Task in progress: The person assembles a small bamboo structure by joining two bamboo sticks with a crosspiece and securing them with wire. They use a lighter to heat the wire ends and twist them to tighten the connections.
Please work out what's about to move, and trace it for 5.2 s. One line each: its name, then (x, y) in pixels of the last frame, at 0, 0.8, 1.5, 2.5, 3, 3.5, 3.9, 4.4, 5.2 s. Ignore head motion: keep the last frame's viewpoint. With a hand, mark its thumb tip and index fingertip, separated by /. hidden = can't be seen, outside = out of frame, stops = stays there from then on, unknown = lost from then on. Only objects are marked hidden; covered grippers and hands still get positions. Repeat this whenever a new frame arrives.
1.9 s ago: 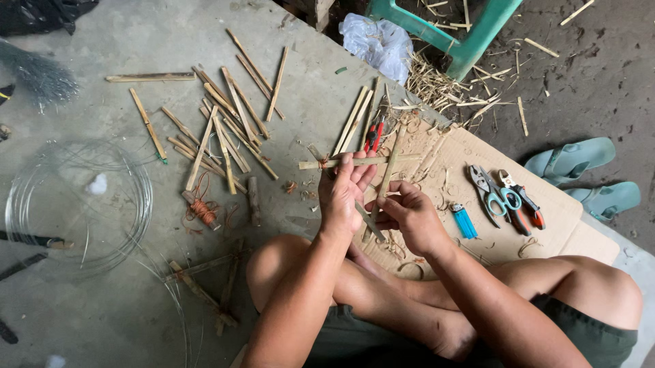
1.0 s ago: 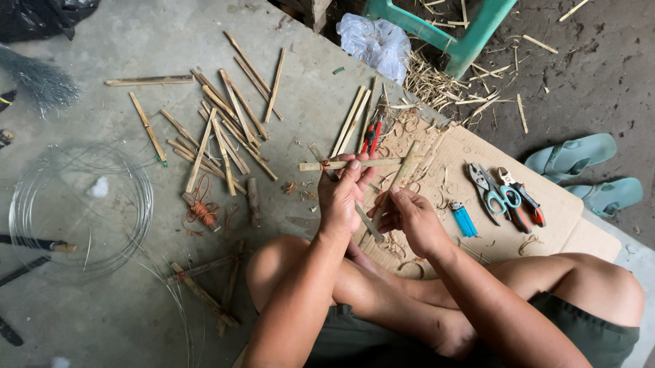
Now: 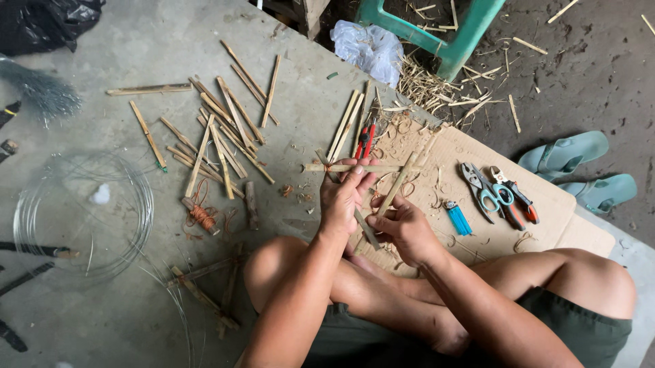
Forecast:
pair of bamboo sticks tied with orange string: (345, 169) (400, 152) (410, 170) (417, 163) (422, 163) (407, 157) (404, 156) stops
bamboo crosspiece stick: (395, 189) (426, 186) (416, 204) (416, 204) (414, 200) (390, 197) stops
left hand: (358, 168)/(355, 160) (389, 195)/(389, 196) (384, 201)/(384, 206) (370, 215)/(381, 210) (373, 212)/(379, 194) (357, 195)/(359, 178) (354, 187)/(354, 177) (356, 190)/(351, 182) (355, 188)/(348, 178)
right hand: (373, 218)/(375, 204) (390, 201)/(390, 194) (442, 199)/(448, 182) (464, 189)/(459, 186) (468, 190)/(462, 192) (441, 199)/(441, 199) (432, 205)/(422, 194) (427, 212)/(422, 206) (431, 203)/(423, 215)

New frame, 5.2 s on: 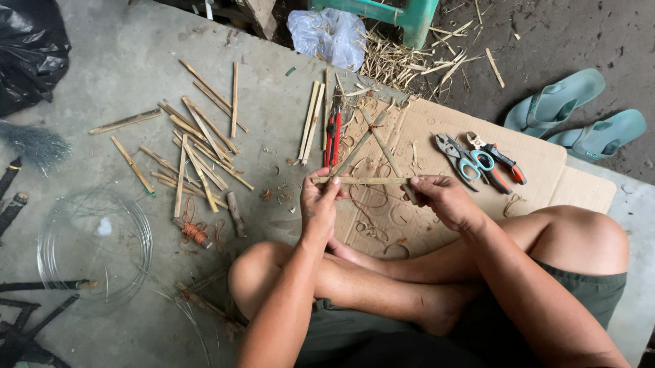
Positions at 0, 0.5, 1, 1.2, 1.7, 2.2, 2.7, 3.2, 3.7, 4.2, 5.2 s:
pair of bamboo sticks tied with orange string: (377, 141) (377, 144) (403, 195) (402, 214) (368, 213) (365, 219) (362, 225) (363, 227) (358, 224) stops
bamboo crosspiece stick: (368, 181) (384, 181) (399, 174) (411, 154) (383, 190) (374, 185) (375, 173) (377, 182) stops
left hand: (336, 180)/(328, 172) (345, 195)/(349, 194) (390, 185)/(379, 163) (418, 172)/(419, 152) (369, 162)/(371, 161) (354, 170)/(356, 170) (352, 168)/(358, 168) (360, 171)/(367, 166) (349, 162)/(356, 166) stops
right hand: (415, 178)/(411, 193) (426, 166)/(422, 173) (429, 167)/(426, 164) (421, 160)/(419, 152) (409, 204)/(401, 192) (394, 208)/(397, 200) (392, 200)/(397, 203) (387, 207)/(397, 207) (405, 213)/(396, 210) (405, 213)/(402, 212) (409, 208)/(407, 207)

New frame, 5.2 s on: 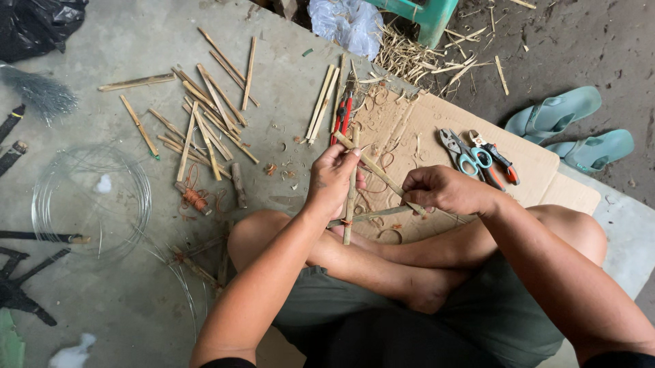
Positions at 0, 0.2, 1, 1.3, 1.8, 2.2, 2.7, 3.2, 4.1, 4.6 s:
pair of bamboo sticks tied with orange string: (353, 213) (353, 213) (353, 213) (353, 213) (351, 212) (349, 214) (349, 214) (344, 209) (333, 220) (320, 180)
bamboo crosspiece stick: (379, 172) (380, 175) (379, 176) (379, 176) (379, 175) (377, 175) (375, 176) (377, 180) (376, 217) (360, 220)
left hand: (358, 151)/(361, 154) (355, 148)/(358, 154) (356, 152)/(359, 157) (356, 152)/(358, 155) (355, 151)/(357, 154) (355, 150)/(357, 158) (356, 151)/(359, 160) (358, 152)/(361, 158) (393, 181)/(387, 170) (396, 185)/(400, 136)
right hand: (406, 200)/(404, 200) (405, 202)/(404, 201) (406, 203)/(404, 203) (406, 202)/(401, 200) (406, 200)/(401, 203) (403, 200)/(398, 200) (400, 199)/(395, 203) (399, 205)/(397, 208) (405, 170)/(398, 172) (398, 180)/(400, 185)

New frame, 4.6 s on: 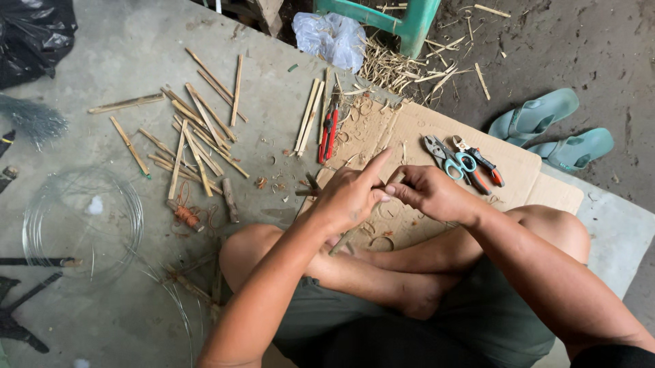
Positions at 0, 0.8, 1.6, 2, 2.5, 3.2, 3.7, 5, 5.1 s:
pair of bamboo sticks tied with orange string: (312, 192) (331, 183) (305, 177) (278, 190) (280, 181) (317, 178) (325, 179) (330, 175) (330, 176)
bamboo crosspiece stick: (353, 231) (391, 178) (368, 174) (338, 180) (339, 168) (367, 190) (383, 182) hidden hidden
short piece of orange string: (368, 196) (368, 196) (368, 196) (368, 196) (364, 211) (383, 205) (377, 211) (357, 214) (357, 213)
left hand: (388, 196)/(390, 147) (383, 195)/(387, 193) (365, 185)/(367, 181) (341, 184)/(342, 180) (338, 175)/(338, 174) (369, 185)/(370, 187) (384, 187)/(385, 189) (390, 195)/(389, 198) (387, 195)/(389, 196)
right hand: (390, 191)/(393, 195) (389, 183)/(397, 191) (369, 178)/(379, 185) (379, 174)/(373, 171) (388, 232)/(386, 227) (422, 167)/(412, 160) (389, 181)/(390, 188) (390, 191)/(383, 184) (389, 194)/(382, 185)

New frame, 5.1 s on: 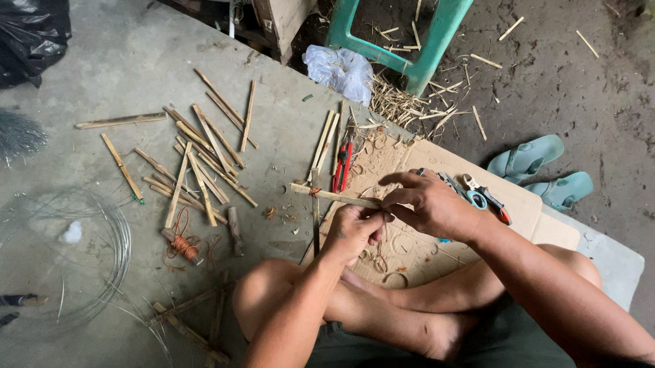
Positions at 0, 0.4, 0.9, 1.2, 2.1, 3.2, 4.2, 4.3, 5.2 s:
pair of bamboo sticks tied with orange string: (330, 196) (332, 196) (333, 198) (334, 199) (331, 200) (327, 185) (340, 193) (349, 206) (347, 207)
bamboo crosspiece stick: hidden hidden hidden hidden hidden (378, 206) (393, 225) (397, 246) (413, 245)
short piece of orange string: (384, 231) (385, 232) (386, 234) (386, 234) (381, 238) (382, 225) (398, 234) (406, 249) (400, 242)
left hand: (387, 216)/(388, 217) (389, 219)/(391, 222) (389, 222)/(393, 225) (389, 222)/(393, 223) (388, 227)/(388, 227) (379, 214)/(378, 218) (391, 236)/(391, 235) (399, 253)/(399, 250) (401, 258)/(402, 253)
right hand: (393, 215)/(385, 206) (396, 212)/(390, 206) (396, 216)/(392, 210) (397, 221)/(387, 213) (393, 224)/(387, 214) (390, 242)/(385, 239) (411, 260)/(406, 251) (424, 241)/(417, 238) (397, 225)/(393, 223)

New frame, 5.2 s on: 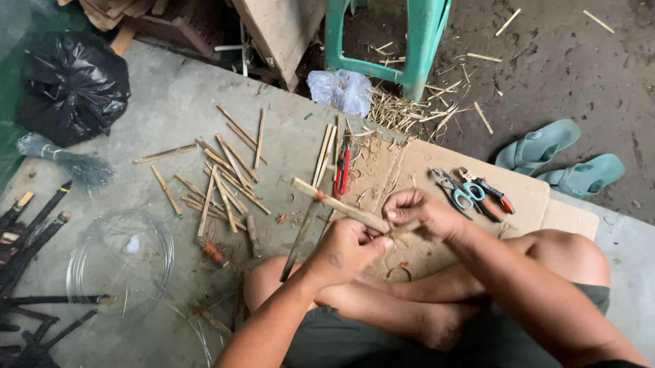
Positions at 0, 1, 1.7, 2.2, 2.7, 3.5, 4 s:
pair of bamboo sticks tied with orange string: (333, 203) (318, 191) (349, 188) (352, 224) (348, 224) (387, 215) (345, 193)
bamboo crosspiece stick: (397, 230) (370, 217) (377, 232) (408, 270) (412, 275) (422, 284) (386, 239)
short piece of orange string: (392, 231) (380, 228) (379, 229) (391, 262) (399, 264) (417, 285) (395, 235)
left hand: (387, 243)/(389, 239) (373, 224)/(373, 223) (372, 238)/(366, 227) (394, 273)/(386, 275) (400, 281)/(388, 285) (407, 288)/(398, 295) (377, 247)/(374, 252)
right hand: (389, 216)/(385, 214) (391, 236)/(388, 242) (394, 228)/(388, 221) (382, 231)/(382, 226) (390, 230)/(377, 223) (394, 238)/(391, 230) (423, 223)/(414, 214)

